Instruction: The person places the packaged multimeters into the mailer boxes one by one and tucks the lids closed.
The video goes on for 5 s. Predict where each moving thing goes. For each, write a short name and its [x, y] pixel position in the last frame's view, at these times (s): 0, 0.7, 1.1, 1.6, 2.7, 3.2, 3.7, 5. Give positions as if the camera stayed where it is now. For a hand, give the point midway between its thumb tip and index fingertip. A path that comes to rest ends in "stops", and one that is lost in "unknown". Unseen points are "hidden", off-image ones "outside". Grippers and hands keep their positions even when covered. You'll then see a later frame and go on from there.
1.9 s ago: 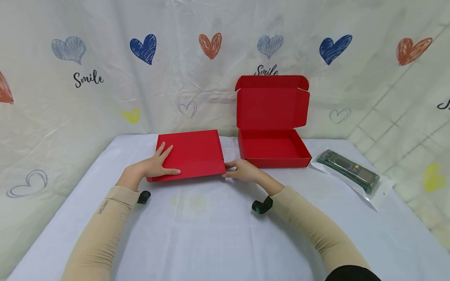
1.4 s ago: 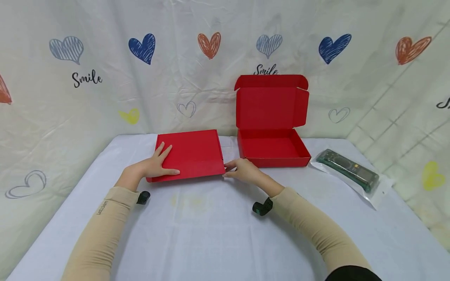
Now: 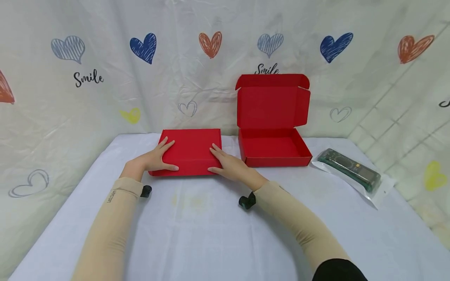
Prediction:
left hand: [181, 154] [167, 159] [164, 162] [158, 172] [159, 173] [158, 173] [160, 169] [180, 155]

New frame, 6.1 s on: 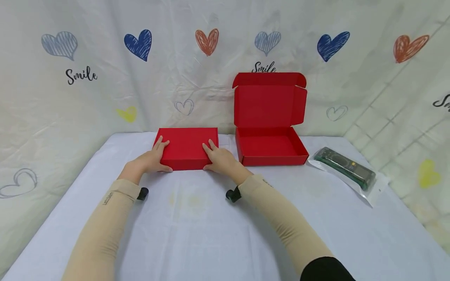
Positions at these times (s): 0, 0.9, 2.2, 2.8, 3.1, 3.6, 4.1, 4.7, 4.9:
left hand: [175, 155] [175, 154] [179, 150] [204, 136] [222, 131] [242, 132] [251, 134] [254, 142] [254, 143]
right hand: [209, 157] [209, 156] [235, 153] [263, 135] [287, 126] [314, 128] [333, 138] [341, 155] [341, 158]

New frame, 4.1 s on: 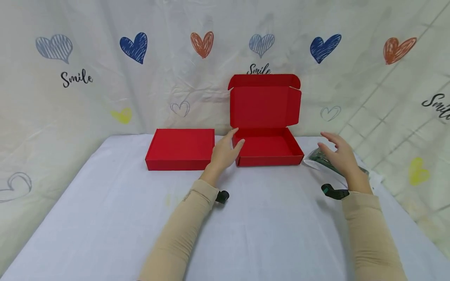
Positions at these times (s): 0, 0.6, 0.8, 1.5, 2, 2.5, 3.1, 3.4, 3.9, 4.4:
multimeter in plastic bag: [329, 162] [335, 162] [335, 162] [335, 163] [334, 163] [340, 156] [334, 146] [326, 142] [306, 136] [289, 135]
left hand: [247, 135] [250, 142] [250, 143] [247, 148] stops
right hand: [327, 138] [335, 155] [335, 157] [333, 159] [334, 159] [341, 151] [333, 144] [323, 140] [303, 136] [286, 137]

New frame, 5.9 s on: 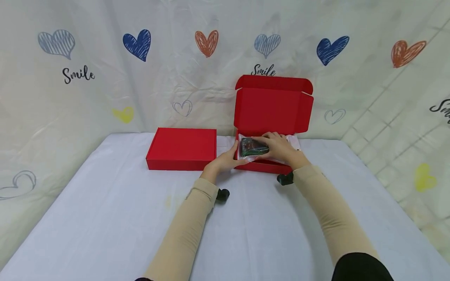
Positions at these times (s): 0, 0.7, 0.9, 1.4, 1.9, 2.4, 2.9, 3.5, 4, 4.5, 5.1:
left hand: [249, 150] [250, 150] [250, 151] [249, 153] [248, 155] [244, 138] [235, 126] [240, 127] [242, 130] [242, 134] [242, 128]
right hand: [261, 149] [260, 152] [260, 152] [259, 155] [259, 156] [277, 139] [313, 124] [315, 124] [317, 124] [316, 127] [310, 130]

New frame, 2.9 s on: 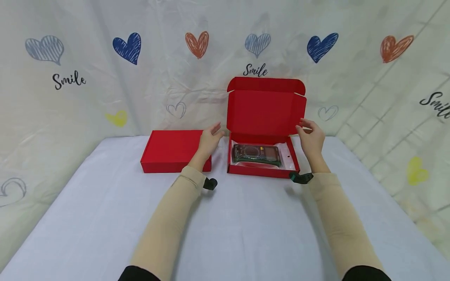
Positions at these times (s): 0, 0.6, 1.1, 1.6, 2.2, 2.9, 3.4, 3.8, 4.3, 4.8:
left hand: [228, 126] [233, 127] [236, 130] [236, 133] [235, 128] [239, 116] [237, 121] [236, 123] [230, 112] [236, 109]
right hand: [306, 122] [308, 122] [310, 122] [308, 124] [303, 128] [304, 118] [305, 120] [309, 126] [319, 119] [310, 117]

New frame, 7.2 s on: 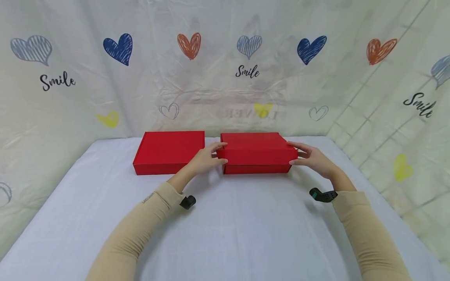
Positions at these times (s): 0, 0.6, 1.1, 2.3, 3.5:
left hand: [233, 152] [234, 158] [243, 156] unknown
right hand: [295, 152] [293, 156] [285, 157] [277, 159] [278, 158]

